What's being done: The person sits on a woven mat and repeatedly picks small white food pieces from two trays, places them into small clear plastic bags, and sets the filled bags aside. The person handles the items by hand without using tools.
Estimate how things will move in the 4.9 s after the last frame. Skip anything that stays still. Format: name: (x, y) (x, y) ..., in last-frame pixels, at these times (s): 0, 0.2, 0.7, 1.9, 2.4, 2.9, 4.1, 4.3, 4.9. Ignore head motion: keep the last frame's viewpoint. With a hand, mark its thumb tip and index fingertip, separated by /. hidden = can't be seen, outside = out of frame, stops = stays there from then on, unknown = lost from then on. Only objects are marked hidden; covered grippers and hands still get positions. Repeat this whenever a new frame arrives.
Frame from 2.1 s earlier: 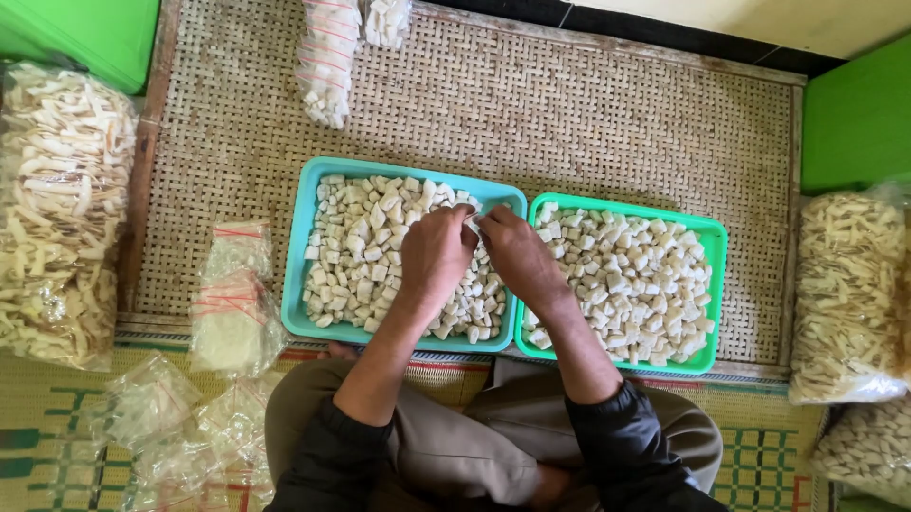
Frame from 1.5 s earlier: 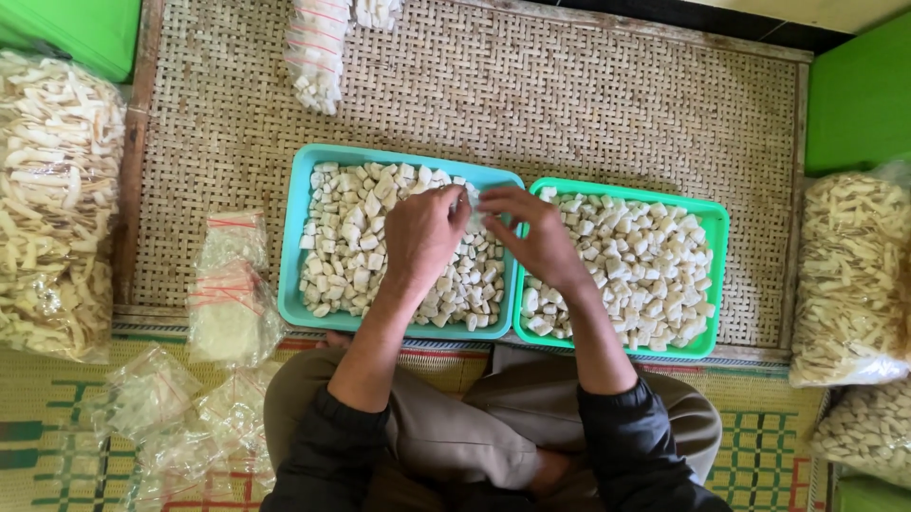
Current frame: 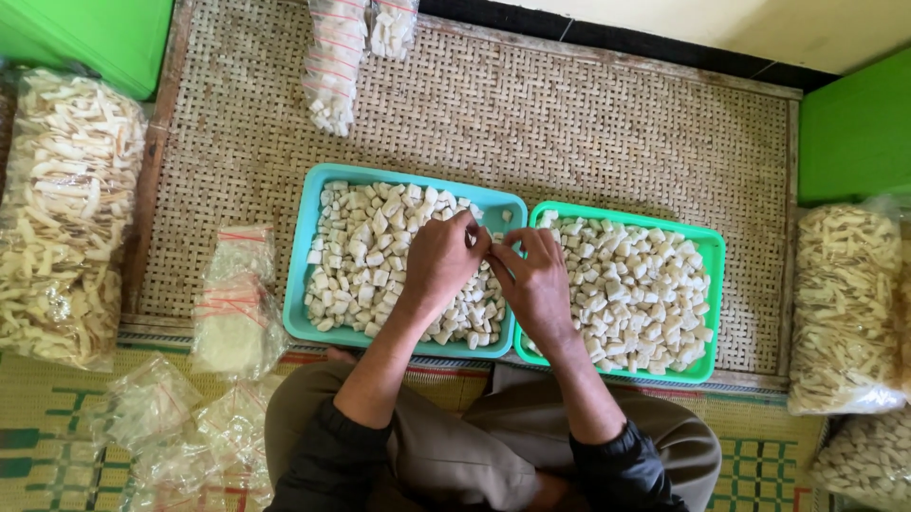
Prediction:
small clear zip bag filled with white pieces: (480, 239) (481, 234) (497, 233) (498, 234) (461, 194) (445, 185) (498, 245) (496, 243) (499, 234)
left hand: (486, 229)/(480, 237) (486, 226)/(482, 234) (509, 263)/(511, 237) (510, 248)/(511, 236) (441, 181)/(460, 168) (452, 194)/(446, 161) (496, 232)/(515, 212) (497, 226)/(517, 211) (515, 255)/(521, 216)
right hand: (488, 254)/(491, 250) (483, 270)/(483, 253) (524, 250)/(516, 242) (521, 241)/(507, 220) (506, 251)/(500, 237) (468, 246)/(468, 237) (528, 219)/(516, 223) (516, 243)/(508, 214) (514, 235)/(514, 233)

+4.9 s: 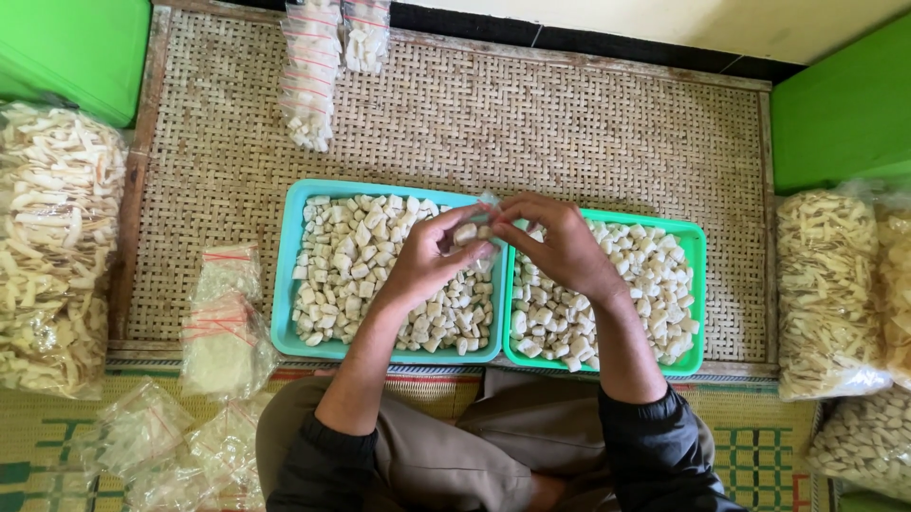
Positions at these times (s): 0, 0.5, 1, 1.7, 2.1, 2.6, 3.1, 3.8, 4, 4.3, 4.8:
small clear zip bag filled with white pieces: (477, 230) (459, 214) (408, 188) (410, 195) (453, 212) (468, 229) (465, 245) (490, 242) (492, 242) (487, 246) (404, 193)
small white food piece: hidden hidden hidden hidden (517, 194) (493, 206) hidden hidden hidden hidden hidden
left hand: (493, 250)/(498, 212) (445, 200)/(464, 194) (375, 176)/(395, 167) (410, 189)/(402, 165) (429, 197)/(447, 173) (462, 219)/(474, 198) (478, 221)/(477, 207) (500, 262)/(504, 204) (501, 256)/(504, 208) (502, 246)/(513, 213) (417, 187)/(410, 158)
right hand: (491, 231)/(491, 229) (520, 195)/(511, 187) (451, 244)/(453, 231) (465, 251)/(463, 239) (521, 198)/(517, 191) (495, 211)/(498, 206) (490, 241)/(479, 240) (519, 256)/(511, 246) (524, 242)/(515, 242) (508, 231)/(504, 235) (459, 250)/(453, 235)

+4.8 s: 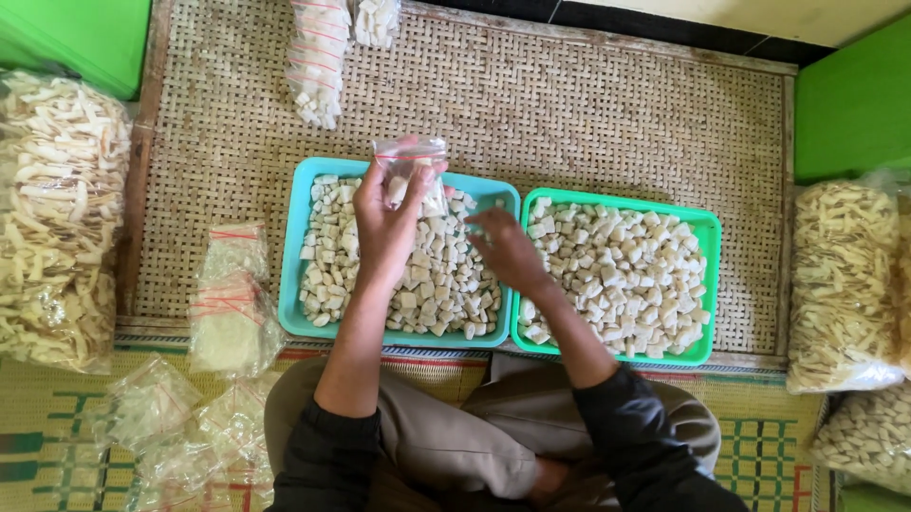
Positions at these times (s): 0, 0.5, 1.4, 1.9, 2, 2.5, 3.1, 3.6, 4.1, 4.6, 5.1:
small clear zip bag filled with white pieces: (414, 176) (425, 184) (458, 210) (477, 218) (475, 219) (462, 225) (476, 243) (473, 233) (477, 222) (477, 207) (483, 206)
small white food piece: hidden hidden (532, 171) (505, 185) (500, 191) hidden hidden hidden hidden hidden hidden
left hand: (428, 171)/(420, 140) (429, 180)/(428, 138) (479, 205)/(482, 190) (488, 224)/(500, 190) (488, 228)/(501, 192) (504, 227)/(505, 174) (499, 212)/(521, 196) (490, 189)/(523, 188) (489, 204)/(499, 198) (473, 186)/(489, 180) (473, 187)/(488, 182)
right hand: (467, 236)/(462, 221) (427, 231)/(449, 235) (527, 185)/(535, 161) (502, 196)/(510, 181) (500, 202)/(506, 188) (523, 198)/(507, 212) (510, 220)/(504, 223) (512, 212)/(507, 208) (511, 204)/(517, 184) (519, 190)/(518, 185) (502, 193)/(501, 196)

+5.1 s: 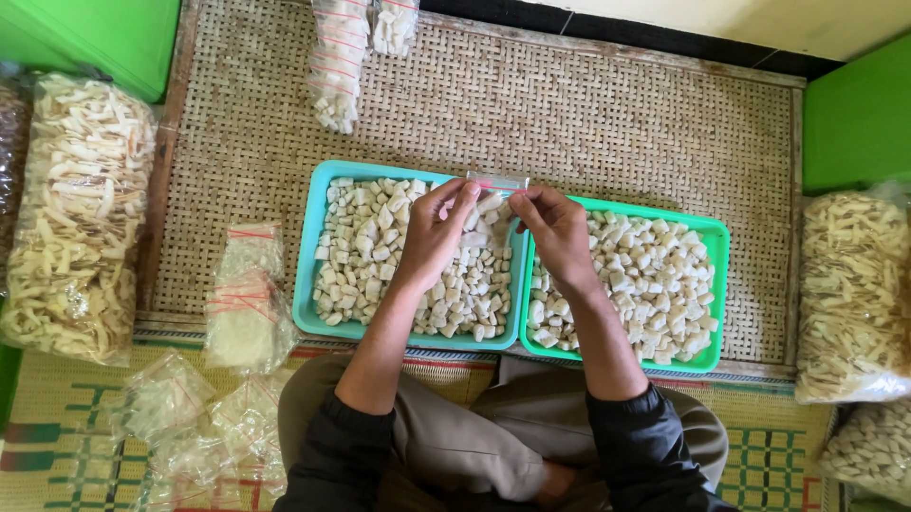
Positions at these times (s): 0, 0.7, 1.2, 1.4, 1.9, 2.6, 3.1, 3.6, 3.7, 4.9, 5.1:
small clear zip bag filled with white pieces: (491, 209) (481, 170) (412, 72) (407, 55) (400, 43) (390, 64) stops
small empty clear zip bag: (243, 324) (243, 324) (243, 324) (243, 324) (243, 324) (243, 324) (243, 324) (243, 324) (243, 324) (243, 324) (246, 345)
left hand: (481, 193)/(495, 189) (459, 193)/(471, 187) (514, 295)/(506, 294) (519, 325)/(511, 319) (522, 319)/(512, 313) (526, 332)/(516, 323) (428, 225)/(430, 206) (265, 316)/(245, 310) (272, 316)/(247, 309) (257, 311)/(252, 312) (251, 313)/(249, 317)
right hand: (509, 200)/(507, 203) (504, 155)/(502, 159) (433, 64)/(434, 70) (425, 64)/(424, 66) (419, 54)/(418, 54) (453, 77)/(466, 44) (506, 281)/(504, 274) (470, 305)/(473, 296) (468, 305)/(472, 296) (476, 293)/(477, 279) (476, 294)/(477, 280)

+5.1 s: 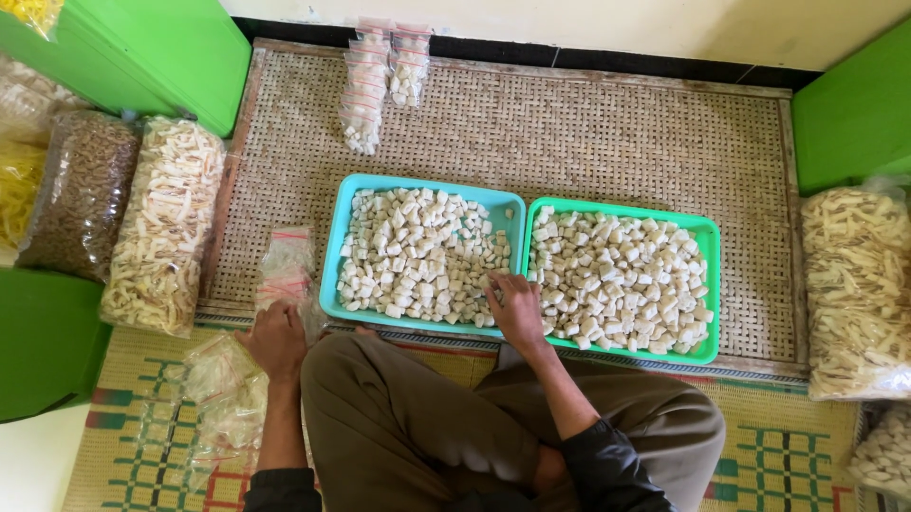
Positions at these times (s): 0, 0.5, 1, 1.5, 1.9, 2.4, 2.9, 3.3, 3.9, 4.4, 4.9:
small empty clear zip bag: (282, 304) (279, 297) (276, 283) (275, 280) (260, 278) (304, 279) (304, 254) (331, 240) (469, 234) (473, 214) (516, 215)
left hand: (290, 307)/(288, 310) (275, 311)/(265, 302) (259, 306)/(251, 310) (285, 298)/(266, 289) (284, 280)/(268, 273) (363, 298)/(353, 272) (346, 263)/(349, 302) (352, 259)/(390, 280) (266, 300)/(246, 295) (506, 248)/(488, 260) (492, 236)/(504, 237)
right hand: (487, 288)/(487, 275) (487, 290)/(487, 276) (488, 289)/(488, 274) (486, 290)/(487, 274) (485, 292)/(488, 274) (366, 297)/(364, 272) (343, 293)/(363, 249) (362, 292)/(363, 270) (493, 256)/(490, 266) (484, 248)/(487, 256) (519, 245)/(529, 240)

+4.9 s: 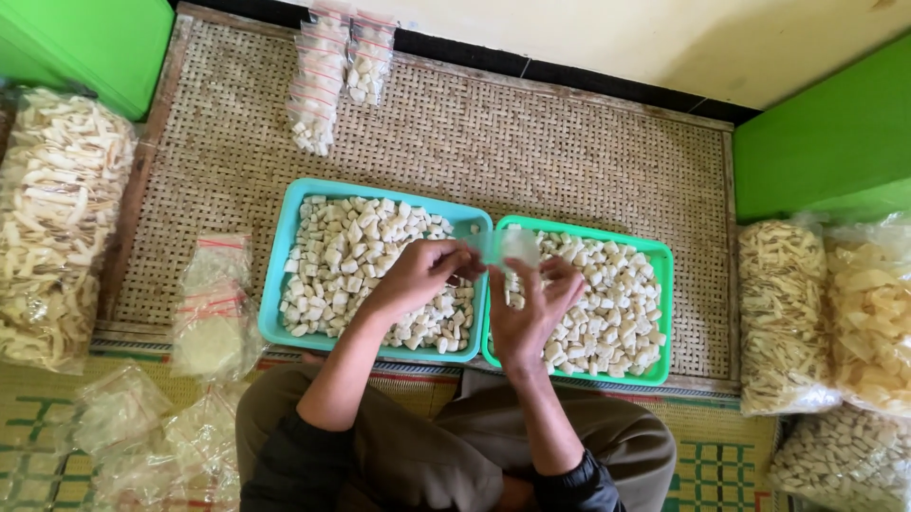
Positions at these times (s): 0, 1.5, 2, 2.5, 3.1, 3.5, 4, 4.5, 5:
small empty clear zip bag: (515, 250) (478, 252) (479, 250) (482, 242) (472, 246) (467, 237) (448, 234) (446, 240) (445, 241)
left hand: (473, 259)/(484, 259) (475, 257)/(478, 266) (472, 256)/(476, 262) (475, 256)/(476, 264) (458, 247)/(474, 221) (464, 243)/(464, 244) (444, 231)/(445, 226) (444, 232)/(447, 234) (451, 237)/(455, 241)
right hand: (495, 266)/(508, 262) (470, 265)/(464, 269) (475, 261)/(467, 267) (487, 261)/(479, 268) (482, 261)/(483, 266) (459, 266)/(468, 254) (474, 242)/(477, 237) (461, 258)/(463, 252) (471, 250)/(473, 247)

